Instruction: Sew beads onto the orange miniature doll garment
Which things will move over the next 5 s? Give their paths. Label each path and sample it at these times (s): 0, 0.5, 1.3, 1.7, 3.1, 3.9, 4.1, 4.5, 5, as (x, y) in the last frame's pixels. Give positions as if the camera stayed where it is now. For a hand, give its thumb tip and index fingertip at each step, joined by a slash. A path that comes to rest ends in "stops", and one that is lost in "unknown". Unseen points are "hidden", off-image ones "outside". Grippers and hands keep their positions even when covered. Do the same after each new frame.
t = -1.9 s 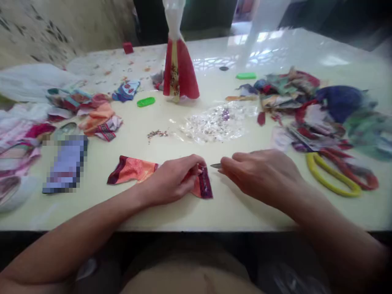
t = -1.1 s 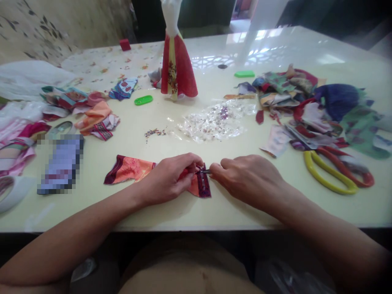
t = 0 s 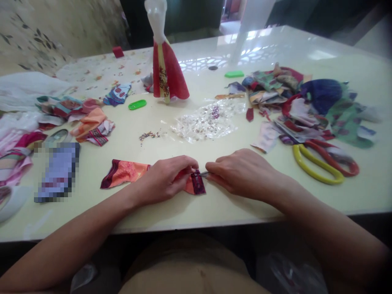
small metal thread snips: (206, 174) (207, 173) (206, 161) (203, 162) (203, 164) (203, 163) (203, 162) (207, 163) (205, 169)
small cluster of silver beads: hidden (191, 168) (187, 162) (186, 163) (188, 165) (188, 165) (187, 165) (181, 165) (184, 167)
left hand: (188, 175)/(198, 171) (184, 172)/(193, 167) (184, 160)/(183, 147) (185, 162)/(183, 148) (187, 165)/(186, 152) (188, 166)/(184, 153) (188, 168)/(184, 154) (180, 162)/(181, 151) (176, 172)/(187, 162)
right hand: (210, 174)/(217, 175) (210, 174)/(218, 175) (202, 166)/(206, 167) (200, 167)/(206, 168) (199, 169)/(205, 170) (199, 168)/(204, 171) (200, 166)/(204, 169) (205, 168)/(214, 167) (206, 173)/(216, 171)

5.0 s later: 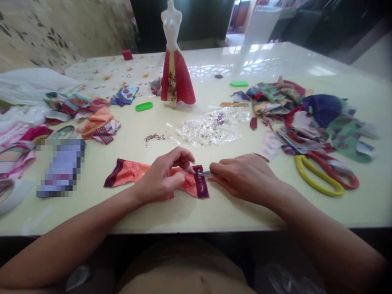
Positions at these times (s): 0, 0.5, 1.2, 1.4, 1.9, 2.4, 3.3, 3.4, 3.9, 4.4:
small metal thread snips: (209, 173) (208, 174) (209, 176) (210, 176) (210, 176) (211, 177) (216, 178) (216, 177) (227, 168) (210, 168)
small cluster of silver beads: (190, 170) (195, 170) (197, 169) (197, 170) (197, 170) (198, 170) (198, 172) (199, 169) (195, 173) (194, 170)
left hand: (182, 174)/(193, 165) (183, 178)/(197, 172) (182, 177)/(196, 171) (183, 176)/(197, 171) (183, 176)/(198, 171) (194, 184)/(207, 182) (192, 176)/(204, 172) (191, 172)/(201, 168) (193, 176)/(199, 172) (192, 167)/(193, 154)
right hand: (210, 177)/(220, 176) (210, 177)/(219, 177) (212, 178)/(217, 176) (211, 179)/(216, 176) (212, 178)/(217, 177) (211, 178)/(215, 175) (218, 181)/(222, 179) (218, 180)/(222, 178) (227, 172)/(237, 172) (210, 173)/(215, 170)

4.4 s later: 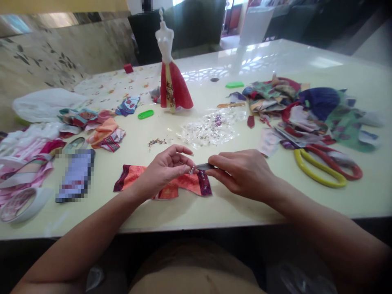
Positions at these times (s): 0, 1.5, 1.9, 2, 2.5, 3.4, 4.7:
small metal thread snips: (208, 167) (207, 167) (207, 166) (207, 166) (207, 166) (208, 159) (213, 176)
left hand: (191, 167)/(192, 155) (191, 166)/(192, 157) (191, 166)/(192, 156) (191, 166)/(192, 156) (192, 167)/(193, 157) (192, 168)/(193, 158) (187, 172)/(193, 164)
right hand: (208, 171)/(214, 169) (207, 172)/(215, 172) (206, 170)/(213, 171) (207, 171)/(214, 170) (206, 171)/(213, 171) (208, 161)/(214, 171) (215, 178)/(222, 177)

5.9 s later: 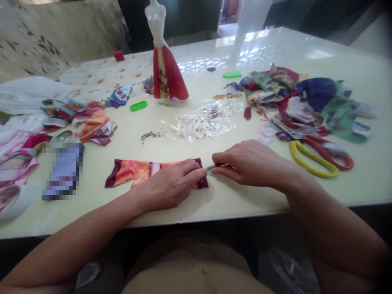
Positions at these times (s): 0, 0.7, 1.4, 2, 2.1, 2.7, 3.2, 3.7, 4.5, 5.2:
small metal thread snips: (214, 166) (214, 170) (204, 160) (202, 162) (202, 161) (202, 161) (202, 163) (203, 163) (204, 160) (215, 170)
left hand: (191, 181)/(206, 178) (186, 173)/(196, 171) (184, 160)/(184, 148) (187, 163)/(187, 149) (188, 163)/(188, 149) (187, 167)/(190, 149) (188, 167)/(190, 149) (188, 167)/(191, 149) (189, 164)/(188, 148) (181, 159)/(188, 149)
right hand: (215, 169)/(224, 168) (217, 171)/(226, 171) (202, 165)/(210, 162) (200, 166)/(207, 166) (200, 166)/(207, 166) (200, 166)/(206, 167) (199, 166)/(205, 168) (200, 167)/(205, 168) (199, 166)/(205, 168) (216, 175)/(224, 174)

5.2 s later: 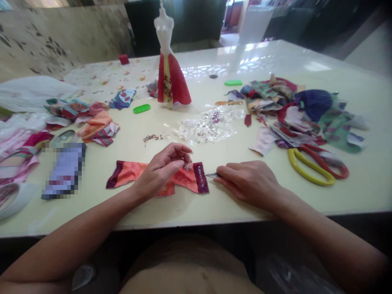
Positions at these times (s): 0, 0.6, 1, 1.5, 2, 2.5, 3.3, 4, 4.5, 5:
small metal thread snips: (216, 175) (213, 178) (212, 178) (211, 178) (211, 179) (211, 179) (215, 190) (223, 184) (222, 173) (203, 166)
small cluster of silver beads: (186, 166) (186, 169) hidden hidden hidden hidden (197, 173) (188, 165) stops
left hand: (184, 162)/(191, 153) (185, 171)/(195, 163) (187, 177)/(200, 170) (189, 183)/(204, 175) (188, 183)/(203, 176) (193, 190)/(210, 182) (192, 177)/(202, 170) (185, 164)/(189, 154) (184, 163)/(184, 152) (186, 166)/(185, 154)
right hand: (217, 179)/(224, 179) (216, 181)/(224, 183) (215, 180)/(223, 184) (213, 182)/(223, 184) (215, 182)/(223, 185) (217, 180)/(221, 184) (223, 192)/(229, 194) (225, 190)/(233, 190) (219, 180)/(226, 177) (200, 173)/(209, 174)

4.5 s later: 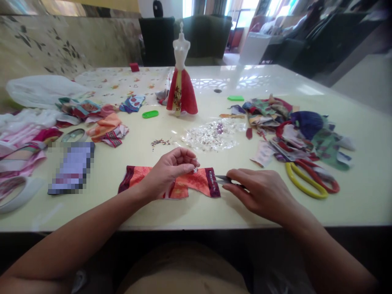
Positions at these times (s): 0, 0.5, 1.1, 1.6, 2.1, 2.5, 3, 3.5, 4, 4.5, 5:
small metal thread snips: (228, 180) (211, 172) (208, 173) (208, 173) (209, 177) (209, 177) (208, 176) (209, 175) (211, 174) (211, 175) (213, 170)
left hand: (195, 168)/(195, 158) (196, 170)/(196, 160) (199, 172)/(197, 162) (199, 172)/(197, 162) (199, 175)/(199, 163) (198, 176)/(198, 164) (199, 176)/(198, 163) (200, 178)/(198, 164) (199, 179)/(199, 166) (201, 174)/(200, 164) (201, 178)/(198, 167)
right hand: (225, 186)/(231, 184) (208, 178)/(215, 180) (207, 179)/(212, 178) (207, 179)/(212, 179) (207, 180)/(210, 184) (207, 180)/(211, 188) (208, 179)/(212, 188) (209, 177)/(212, 186) (211, 177)/(214, 185) (210, 178)/(212, 185) (214, 173)/(217, 181)

